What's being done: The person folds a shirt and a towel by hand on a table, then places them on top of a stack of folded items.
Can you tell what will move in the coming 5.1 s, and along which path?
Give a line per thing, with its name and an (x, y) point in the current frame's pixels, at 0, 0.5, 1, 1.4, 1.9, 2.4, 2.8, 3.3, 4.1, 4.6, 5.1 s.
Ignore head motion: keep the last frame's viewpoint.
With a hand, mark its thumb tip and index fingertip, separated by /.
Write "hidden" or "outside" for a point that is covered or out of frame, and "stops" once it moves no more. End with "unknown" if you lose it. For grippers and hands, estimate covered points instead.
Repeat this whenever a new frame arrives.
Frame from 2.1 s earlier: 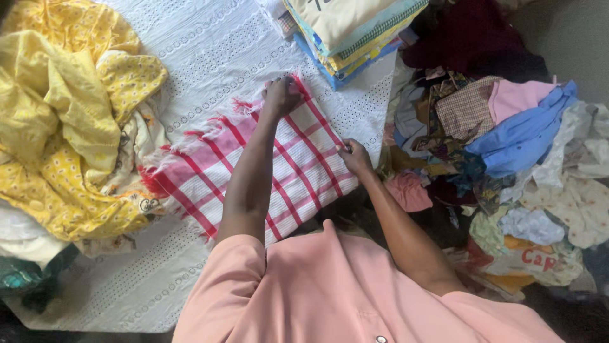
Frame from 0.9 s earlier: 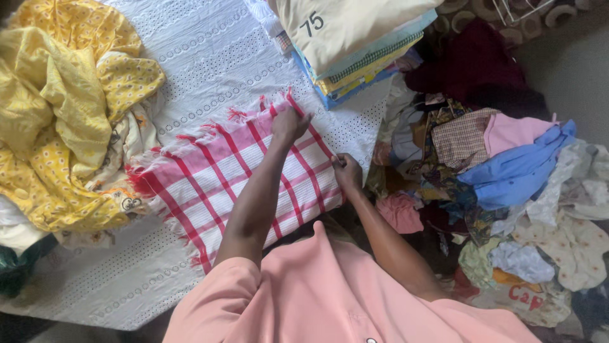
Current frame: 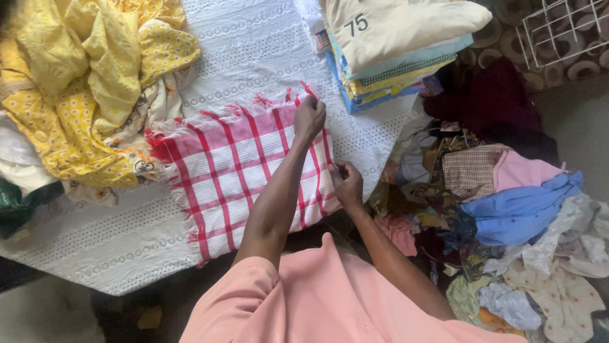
red and white checked towel: (247, 173) (218, 183) (186, 185) (190, 183) (186, 193) (191, 196) (201, 196) (205, 216) (205, 211) (212, 216) (220, 204)
left hand: (320, 102)/(316, 107) (220, 111)/(222, 116) (139, 144)/(141, 147) (140, 144)/(141, 143) (139, 150)/(141, 151) (175, 221)/(169, 217) (180, 216)/(174, 208) (174, 230)/(172, 225) (170, 256)/(176, 256) (171, 259)/(178, 259) (196, 242)/(181, 239)
right hand: (331, 166)/(332, 164) (229, 188)/(235, 184) (157, 208)/(166, 205) (173, 218)/(177, 212) (165, 248)/(164, 239) (169, 248)/(168, 245) (200, 270)/(207, 263) (178, 299)/(188, 290) (256, 223)/(266, 225) (266, 228)/(279, 228) (266, 216)/(278, 208)

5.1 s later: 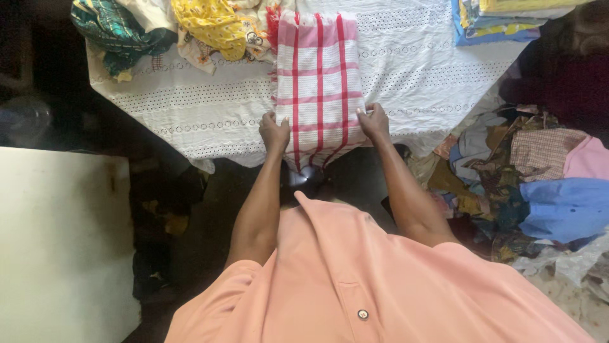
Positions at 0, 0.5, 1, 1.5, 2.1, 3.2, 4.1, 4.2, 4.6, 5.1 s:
red and white checked towel: (319, 88) (341, 78) (341, 79) (350, 63) (353, 7) (354, 55) (351, 73) (351, 70) (352, 65) (353, 14)
left hand: (286, 118)/(272, 112) (300, 104)/(295, 103) (312, 70)/(297, 71) (321, 22)/(318, 34) outside (311, 40)/(316, 33) (308, 41)/(296, 39) (310, 36)/(296, 37) (321, 17)/(317, 23) outside
right hand: (358, 112)/(368, 110) (388, 104)/(383, 110) (370, 66)/(382, 71) (382, 20)/(386, 17) outside (400, 40)/(401, 33) (393, 31)/(406, 30) (389, 26)/(404, 27) (385, 20)/(387, 21) outside

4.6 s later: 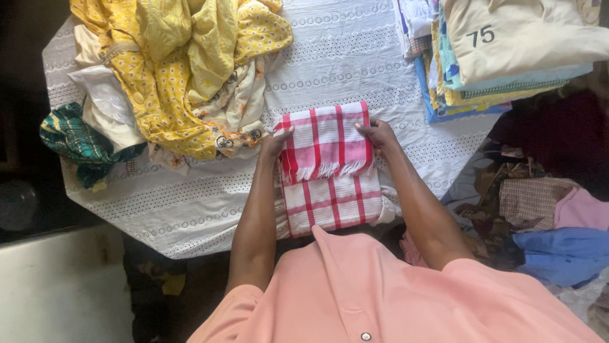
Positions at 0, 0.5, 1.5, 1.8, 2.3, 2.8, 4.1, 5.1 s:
red and white checked towel: (328, 167) (324, 125) (326, 163) (327, 174) (323, 172) (326, 172) (320, 139) (326, 180)
left hand: (294, 128)/(291, 127) (283, 68)/(279, 61) (284, 134)/(279, 121) (283, 184)/(286, 166) (289, 163)/(277, 163) (282, 155)/(269, 153) (280, 152)/(272, 148) (301, 256)/(298, 242)
right hand: (356, 125)/(359, 121) (360, 67)/(361, 64) (371, 115)/(373, 106) (375, 161)/(373, 154) (354, 132)/(359, 119) (360, 135)/(375, 133) (362, 138)/(362, 138) (369, 237)/(367, 230)

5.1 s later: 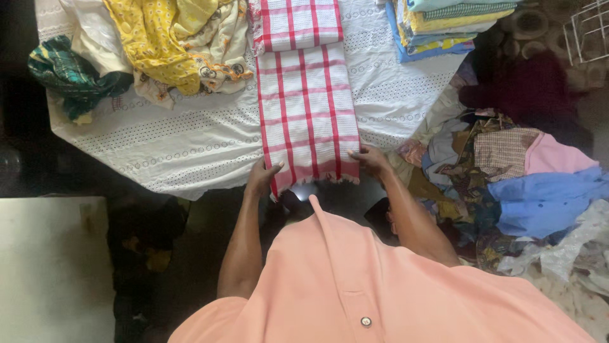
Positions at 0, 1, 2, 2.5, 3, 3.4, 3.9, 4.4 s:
red and white checked towel: (306, 95) (312, 105) (302, 57) (302, 55) (303, 61) (302, 91) (307, 105) (304, 105)
left hand: (282, 163)/(280, 155) (279, 167)/(271, 166) (285, 68)/(283, 68) (293, 59)/(284, 54) (290, 63)/(285, 59) (233, 65)/(266, 67) (269, 73)/(266, 69) (267, 79)/(261, 88)
right hand: (349, 153)/(348, 151) (355, 158)/(360, 152) (313, 18)/(316, 12) outside outside (304, 63)/(307, 55) (337, 70)/(348, 54) (334, 77)/(347, 79)

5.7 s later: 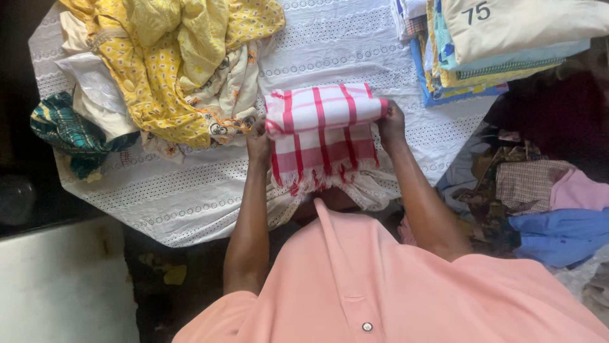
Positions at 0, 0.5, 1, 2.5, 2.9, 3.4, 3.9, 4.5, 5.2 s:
red and white checked towel: (322, 131) (325, 135) (325, 138) (324, 148) (323, 149) (331, 179) (336, 183) (408, 177) (479, 61)
left hand: (276, 125)/(275, 124) (292, 139)/(283, 136) (287, 155)/(284, 152) (316, 152)/(300, 132) (295, 170)/(273, 162) (297, 196)/(293, 190) (322, 219)/(315, 207) (423, 217)/(426, 201) (529, 100)/(525, 83)
right hand: (376, 109)/(376, 102) (374, 127)/(375, 128) (375, 137)/(375, 136) (360, 156)/(378, 136) (364, 154)/(379, 150) (371, 200)/(368, 189) (390, 217)/(386, 201) (522, 210)/(511, 194) outside

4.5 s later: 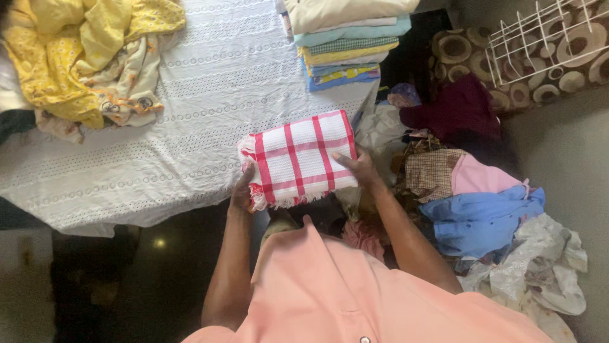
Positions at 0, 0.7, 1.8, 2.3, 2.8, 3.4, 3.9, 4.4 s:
red and white checked towel: (300, 159) (338, 54) outside outside outside stops
left hand: (250, 164)/(265, 155) (288, 40)/(296, 32) outside outside outside (254, 150)/(241, 151) (220, 156)/(209, 156) (160, 145)/(156, 142)
right hand: (336, 156)/(334, 146) (416, 24)/(417, 14) outside outside outside (265, 118)/(263, 115) (228, 147)/(230, 146) (177, 130)/(183, 132)

